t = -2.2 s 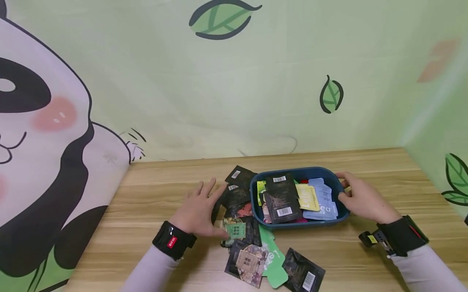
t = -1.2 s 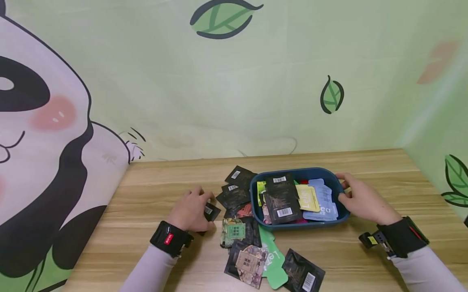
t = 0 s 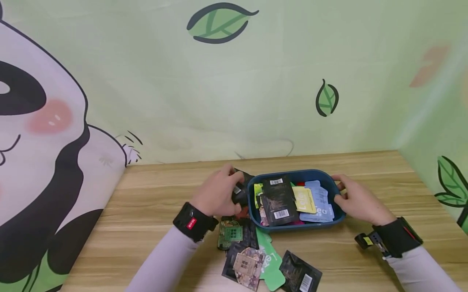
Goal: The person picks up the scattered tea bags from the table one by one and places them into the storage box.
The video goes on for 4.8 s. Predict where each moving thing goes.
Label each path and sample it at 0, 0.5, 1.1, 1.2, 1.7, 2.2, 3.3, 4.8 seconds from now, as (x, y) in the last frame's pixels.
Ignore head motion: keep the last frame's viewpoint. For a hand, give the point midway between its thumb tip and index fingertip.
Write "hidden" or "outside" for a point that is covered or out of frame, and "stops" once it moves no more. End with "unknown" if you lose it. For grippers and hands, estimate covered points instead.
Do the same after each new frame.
black tea bag with barcode: (240, 194) (280, 189) (277, 189) (277, 189) (277, 189) (277, 189) (277, 189) hidden
dark tea bag with beige label: (244, 265) (244, 265) (244, 265) (244, 265) (244, 265) (244, 265) (248, 271) (275, 193)
left hand: (239, 190) (275, 187) (290, 187) (286, 187) (255, 206) (241, 238) (248, 262) (269, 190)

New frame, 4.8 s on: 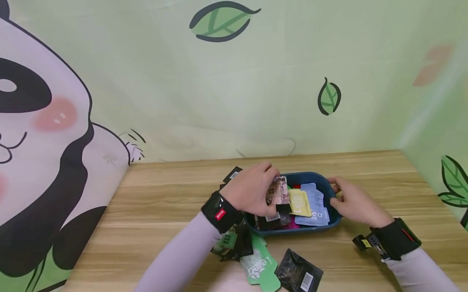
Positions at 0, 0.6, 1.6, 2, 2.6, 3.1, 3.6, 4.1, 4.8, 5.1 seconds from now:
black tea bag with barcode: (233, 174) (233, 174) (233, 174) (233, 174) (242, 179) (242, 180) (239, 184) (238, 185) (239, 173) (264, 173)
left hand: (271, 189) (271, 186) (228, 192) (226, 192) (240, 177) (244, 180) (239, 184) (236, 186) (237, 171) (261, 171)

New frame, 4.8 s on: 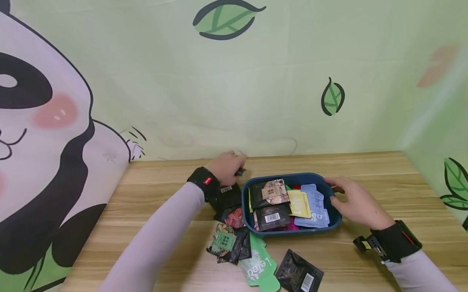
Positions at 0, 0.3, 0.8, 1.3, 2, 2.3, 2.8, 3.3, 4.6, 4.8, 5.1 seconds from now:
black tea bag with barcode: (240, 172) (266, 173) (312, 190) (307, 196) stops
dark tea bag with green label: (227, 241) (227, 241) (227, 241) (227, 241) (227, 241) (227, 241) (230, 245) (228, 238) (273, 210) (264, 214) (264, 214)
left hand: (238, 171) (262, 170) (307, 186) (286, 189) (232, 217) (233, 233) (234, 241) (232, 231) (279, 196) (271, 193) (247, 183)

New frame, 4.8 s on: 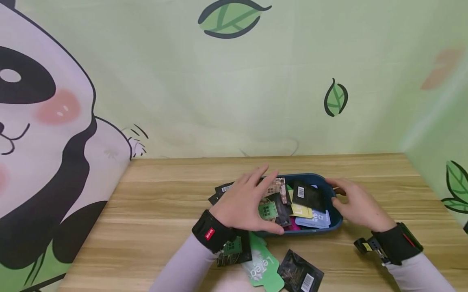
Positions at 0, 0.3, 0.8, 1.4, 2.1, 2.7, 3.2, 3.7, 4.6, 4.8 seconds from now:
black tea bag with barcode: (224, 191) (224, 191) (231, 192) (232, 191) (227, 180) (252, 186) (258, 199) stops
black tea bag with barcode: (214, 200) (214, 200) (214, 200) (214, 200) (214, 200) (214, 200) (214, 200) (214, 200) (230, 196) (230, 196)
left hand: (273, 193) (249, 183) (233, 184) (232, 187) (227, 177) (252, 183) (262, 188) (239, 180) (230, 191) (230, 191)

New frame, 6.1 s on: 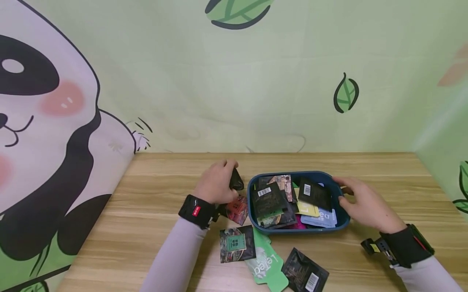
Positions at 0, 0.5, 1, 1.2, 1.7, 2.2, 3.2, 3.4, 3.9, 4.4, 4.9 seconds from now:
black tea bag with barcode: (235, 180) (267, 193) (297, 202) (310, 205) (314, 211) stops
dark tea bag with green label: (237, 244) (237, 244) (237, 244) (237, 244) (237, 244) (237, 244) (237, 244) (237, 244) (245, 246) (232, 224) (264, 204)
left hand: (235, 176) (263, 186) (289, 193) (299, 195) (309, 197) (296, 198) (239, 231) (242, 236) (240, 237) (228, 216) (254, 198)

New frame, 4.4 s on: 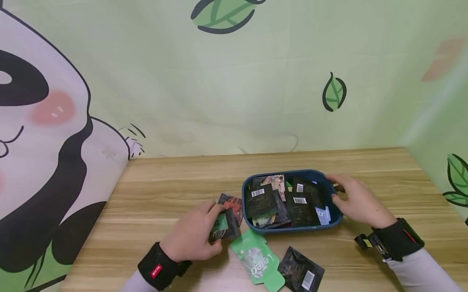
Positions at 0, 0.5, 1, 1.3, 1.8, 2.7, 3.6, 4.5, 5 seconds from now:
dark tea bag with green label: (224, 225) (256, 204) (301, 198) (313, 200) (311, 209) stops
dark tea bag with red label: (232, 206) (232, 206) (232, 206) (232, 206) (232, 206) (232, 206) (233, 214) (234, 218) (232, 219)
left hand: (222, 218) (248, 199) (292, 194) (302, 195) (310, 200) (245, 194) (236, 205) (232, 212) (234, 215)

